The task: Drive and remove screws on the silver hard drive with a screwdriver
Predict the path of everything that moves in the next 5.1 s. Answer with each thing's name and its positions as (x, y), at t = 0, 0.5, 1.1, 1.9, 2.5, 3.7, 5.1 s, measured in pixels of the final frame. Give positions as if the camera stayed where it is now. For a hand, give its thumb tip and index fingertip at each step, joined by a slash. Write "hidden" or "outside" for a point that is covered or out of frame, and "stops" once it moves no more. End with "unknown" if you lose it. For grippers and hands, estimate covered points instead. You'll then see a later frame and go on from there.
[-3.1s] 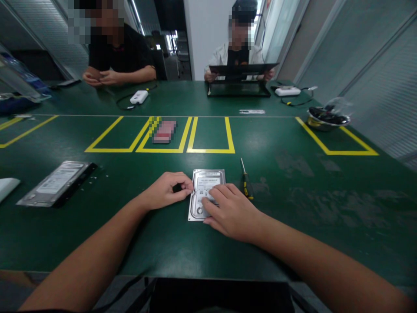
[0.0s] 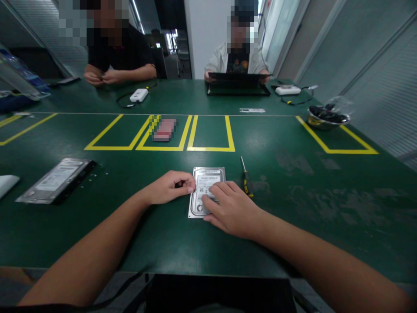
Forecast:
black and yellow screwdriver: (246, 178) (246, 178) (245, 173) (246, 174) (246, 174) (247, 169) (226, 141)
right hand: (207, 217)/(205, 201) (207, 217)/(206, 202) (239, 184)/(241, 182) (242, 185)/(243, 184) (243, 185)/(243, 183) (252, 174)/(253, 171) (227, 122)/(236, 112)

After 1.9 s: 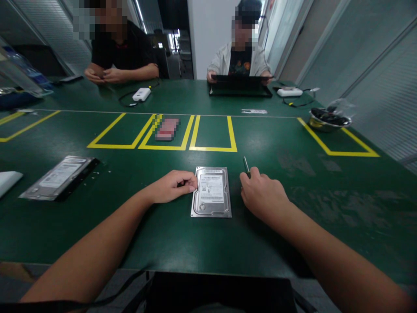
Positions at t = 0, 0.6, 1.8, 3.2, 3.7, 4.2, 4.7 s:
black and yellow screwdriver: (249, 174) (249, 174) (250, 169) (233, 140) (214, 147) (205, 160) (202, 165)
right hand: (245, 185)/(246, 184) (246, 185)/(246, 183) (255, 174)/(256, 171) (237, 122)/(244, 111) (217, 141)/(219, 121) (207, 162)/(207, 140) (203, 166)/(203, 146)

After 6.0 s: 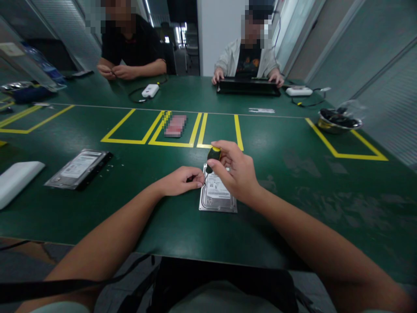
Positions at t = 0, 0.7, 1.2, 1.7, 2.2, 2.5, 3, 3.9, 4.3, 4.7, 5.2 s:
black and yellow screwdriver: (212, 162) (209, 164) (210, 166) (210, 164) (209, 165) stops
right hand: (211, 162)/(211, 147) (212, 161)/(208, 152) (208, 164)/(209, 156) (205, 164)/(214, 158) (207, 164)/(210, 156) (209, 163)/(208, 157) (206, 167)/(205, 158) (207, 168)/(204, 157) stops

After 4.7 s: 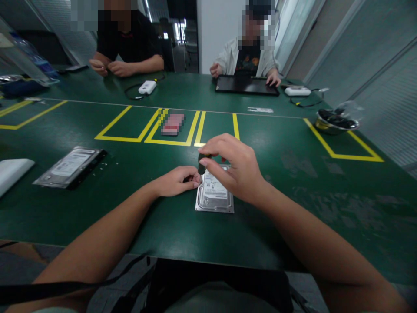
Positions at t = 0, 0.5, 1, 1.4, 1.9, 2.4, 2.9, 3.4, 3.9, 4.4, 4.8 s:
right hand: (203, 161)/(198, 157) (198, 162)/(197, 155) (198, 162)/(195, 156) (204, 160)/(189, 154) (200, 162)/(192, 152) (204, 159)/(194, 155) (204, 160)/(194, 154) (199, 163)/(198, 160) (199, 164)/(196, 156) stops

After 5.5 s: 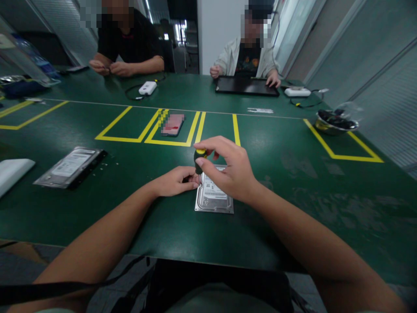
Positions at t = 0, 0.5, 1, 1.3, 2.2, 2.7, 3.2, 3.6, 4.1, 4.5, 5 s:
right hand: (201, 160)/(194, 150) (198, 162)/(194, 153) (197, 163)/(195, 154) (203, 160)/(193, 150) (196, 165)/(193, 154) (197, 163)/(194, 153) (198, 163)/(191, 155) (200, 164)/(191, 157) (201, 162)/(190, 156) (195, 167)/(192, 156) (195, 167)/(191, 155)

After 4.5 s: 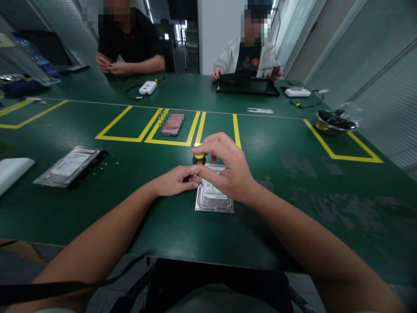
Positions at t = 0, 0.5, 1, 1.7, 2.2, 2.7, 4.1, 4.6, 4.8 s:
right hand: (195, 167)/(192, 155) (195, 166)/(192, 155) (197, 166)/(189, 155) (205, 159)/(187, 149) (204, 159)/(190, 152) (205, 158)/(192, 152) (198, 166)/(191, 155) stops

